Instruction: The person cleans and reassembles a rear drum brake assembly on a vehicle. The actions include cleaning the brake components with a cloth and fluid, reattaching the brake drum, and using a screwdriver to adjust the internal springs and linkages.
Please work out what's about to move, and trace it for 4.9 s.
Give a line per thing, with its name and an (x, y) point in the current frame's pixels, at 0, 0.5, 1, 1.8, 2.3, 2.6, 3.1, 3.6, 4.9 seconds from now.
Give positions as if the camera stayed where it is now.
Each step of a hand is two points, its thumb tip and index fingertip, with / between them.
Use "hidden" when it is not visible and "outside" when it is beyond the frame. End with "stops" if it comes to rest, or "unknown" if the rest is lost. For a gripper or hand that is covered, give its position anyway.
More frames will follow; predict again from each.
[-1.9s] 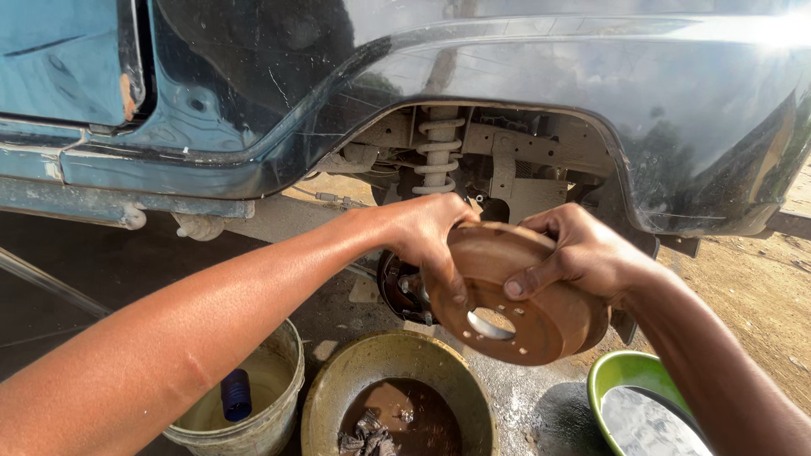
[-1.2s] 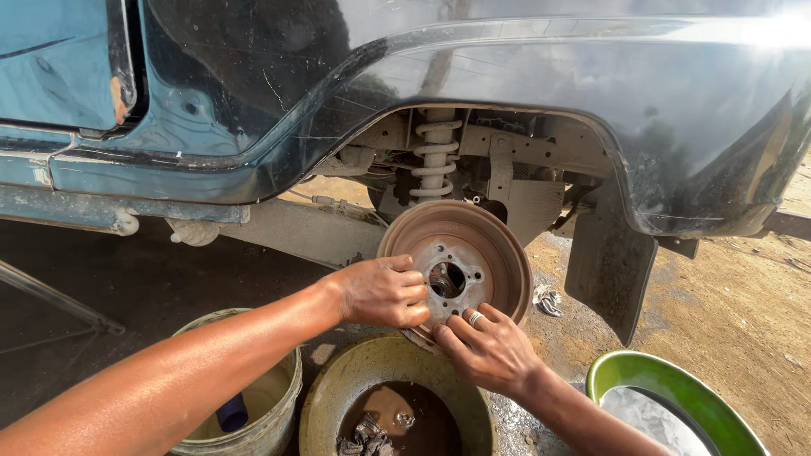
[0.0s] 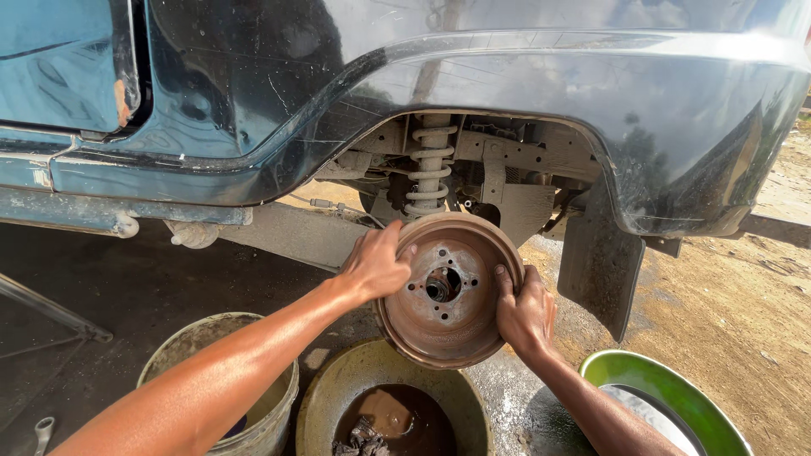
rusty brake drum: (447, 289) (436, 301) (443, 312) (441, 313) (434, 308) (439, 303) (431, 301) (436, 296) (435, 293)
left hand: (406, 259)/(407, 239) (381, 284)/(381, 262) (389, 283)/(405, 251) (413, 263)/(446, 242) (420, 251)/(445, 243) (394, 273)/(412, 252) (386, 285)/(395, 248) (393, 277)/(399, 251) (398, 276)/(396, 241)
right hand: (501, 269)/(513, 277) (479, 270)/(499, 267) (439, 275)/(449, 235) (468, 269)/(487, 253) (477, 275)/(493, 259) (453, 262)/(465, 238) (434, 265)/(456, 244) (441, 267)/(470, 258) (440, 259)/(456, 231)

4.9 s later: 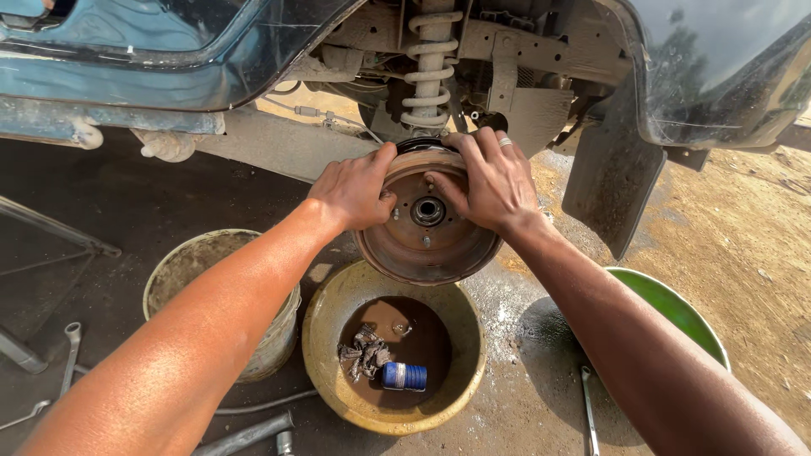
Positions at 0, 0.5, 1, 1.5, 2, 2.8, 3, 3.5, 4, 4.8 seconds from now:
rusty brake drum: (428, 217) (433, 213) (447, 215) (453, 207) (447, 207) (445, 211) (440, 210) (436, 213) (435, 214) (429, 215)
dark gray cloth rag: (364, 353) (364, 353) (364, 353) (379, 323) (388, 345) (416, 314) (436, 297) (461, 292) (391, 225) (405, 228)
left hand: (389, 200)/(386, 161) (386, 204)/(383, 163) (397, 208)/(397, 168) (395, 206)/(393, 168) (385, 205)/(383, 169) (390, 212)/(379, 167) (388, 208)/(377, 171) (380, 218)/(360, 180) (376, 235)/(359, 204) (374, 261)/(347, 248)
right hand: (434, 179)/(452, 148) (395, 348)/(366, 338) (386, 365)/(374, 346) (389, 370)/(381, 347) (409, 378)/(405, 372) (430, 313)/(424, 319) (454, 279)/(441, 295) (488, 268)/(480, 273) (410, 280)/(404, 246) (437, 268)/(424, 259)

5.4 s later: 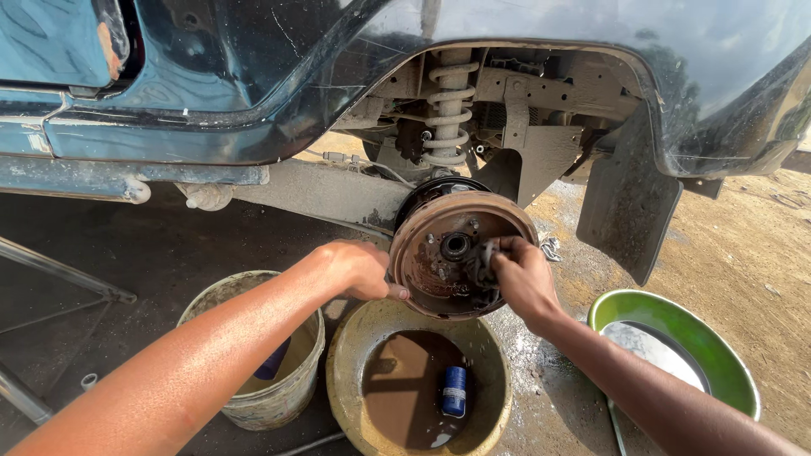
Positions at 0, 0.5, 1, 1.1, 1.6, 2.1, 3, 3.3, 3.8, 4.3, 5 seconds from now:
dark gray cloth rag: (483, 263) (453, 290) (438, 285) (470, 287) (483, 277) (482, 272) (485, 270) (461, 279) (463, 277) (484, 270) (444, 278)
left hand: (408, 299)/(364, 287) (412, 260)/(389, 228) (410, 259)/(387, 243) (409, 255)/(379, 246) (408, 278)/(383, 252) (411, 281)/(381, 258) (405, 274)/(385, 252) (406, 278)/(384, 257) (402, 278)/(381, 248) (405, 290)/(375, 263) (406, 277)/(382, 260)
right hand: (500, 261)/(490, 251) (465, 318)/(452, 281) (447, 297)/(439, 276) (477, 304)/(467, 282) (476, 292)/(466, 282) (468, 292)/(474, 296) (493, 329)/(461, 277) (475, 326)/(442, 268) (480, 317)/(434, 270) (487, 310)/(454, 275) (464, 335)/(430, 271)

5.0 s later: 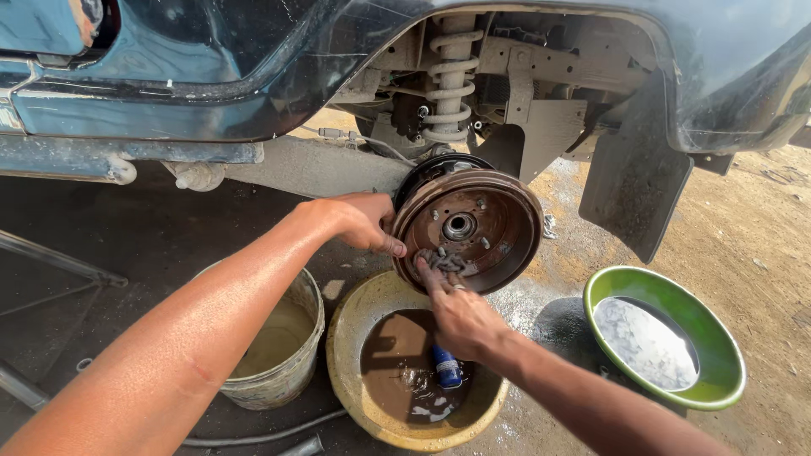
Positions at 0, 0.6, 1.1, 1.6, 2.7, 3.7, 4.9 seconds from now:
dark gray cloth rag: (441, 262) (455, 271) (434, 261) (428, 243) (425, 266) (437, 263) (436, 242)
left hand: (404, 262)/(377, 244) (407, 260)/(376, 245) (399, 263)/(369, 259) (401, 278)/(370, 257) (412, 273)/(385, 248) (399, 284)/(376, 260) (418, 236)/(399, 225)
right hand: (462, 319)/(427, 255) (463, 318)/(434, 261) (443, 311)/(423, 255) (443, 301)/(423, 251) (437, 290)/(418, 259) (456, 288)/(453, 261) (452, 275)/(434, 260)

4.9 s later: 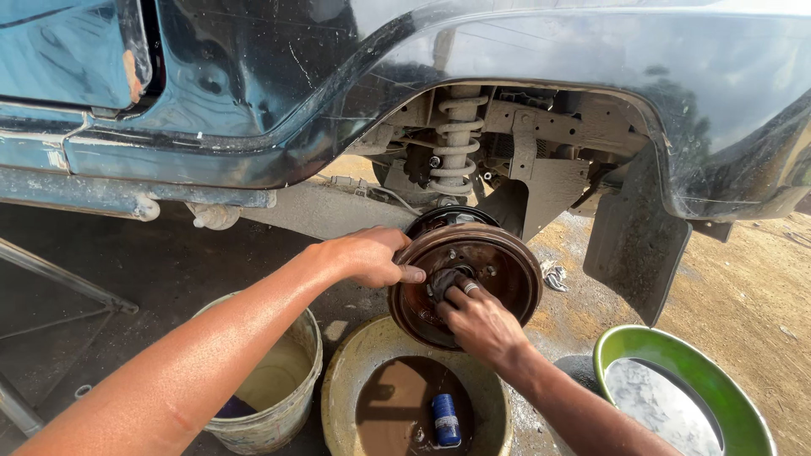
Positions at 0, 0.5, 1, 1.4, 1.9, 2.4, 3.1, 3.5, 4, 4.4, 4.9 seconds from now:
rusty brake drum: (464, 285) (465, 285) (465, 285) (463, 286) (463, 289) (465, 280) (467, 275) (466, 277) (468, 275) (473, 274) (479, 278)
dark gray cloth rag: (444, 284) (435, 271) (446, 293) (465, 276) (462, 283) (445, 266) (428, 272) (443, 313) (425, 303) (407, 302) (407, 299)
left hand: (424, 278)/(407, 266) (424, 282)/(409, 264) (419, 288)/(405, 273) (418, 289)/(410, 273) (426, 276)/(419, 264) (387, 343)/(357, 323) (405, 320)/(391, 300) (411, 285)/(382, 289) (414, 264)/(389, 283) (420, 262)/(393, 281) (432, 255)/(405, 274)
right hand: (458, 317)/(442, 301) (436, 298)/(421, 273) (467, 303)/(448, 271) (488, 292)/(480, 260) (496, 283)/(491, 271) (470, 260)/(466, 255) (453, 282)/(427, 270) (478, 356)/(454, 325) (419, 339)/(413, 332) (407, 299)/(405, 290) (406, 307)/(401, 302)

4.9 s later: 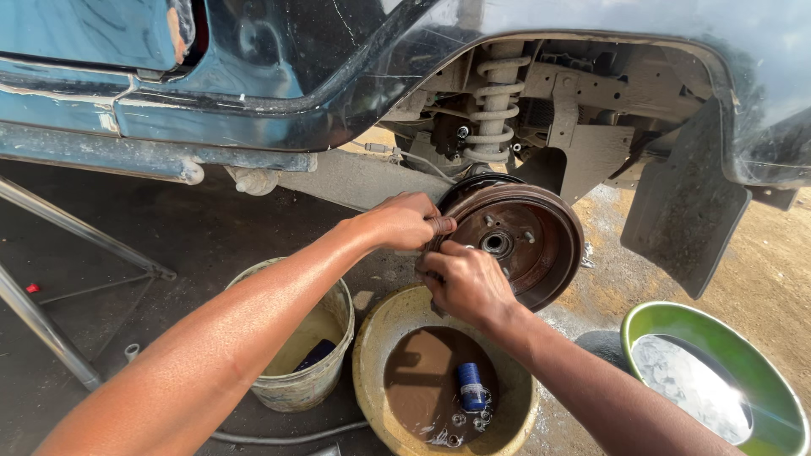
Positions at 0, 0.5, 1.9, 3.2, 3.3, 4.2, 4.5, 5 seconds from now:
rusty brake drum: (504, 248) (496, 247) (496, 249) (496, 247) (495, 247) stops
dark gray cloth rag: (431, 269) (542, 287) (550, 258) (553, 275) (548, 279) (521, 236) (494, 242) (523, 254)
left hand: (457, 224)/(429, 243) (446, 219)/(440, 226) (464, 231)/(464, 204) (504, 204)/(485, 188) (506, 202)/(486, 188) (502, 200)/(485, 193) (477, 202)/(473, 195) (504, 201)/(487, 193)
right hand: (430, 276)/(425, 271) (574, 296)/(567, 291) (570, 247)/(575, 232) (577, 257)/(579, 256) (570, 257)/(576, 260) (558, 236)/(535, 216) (507, 194)/(500, 176) (564, 242)/(571, 234)

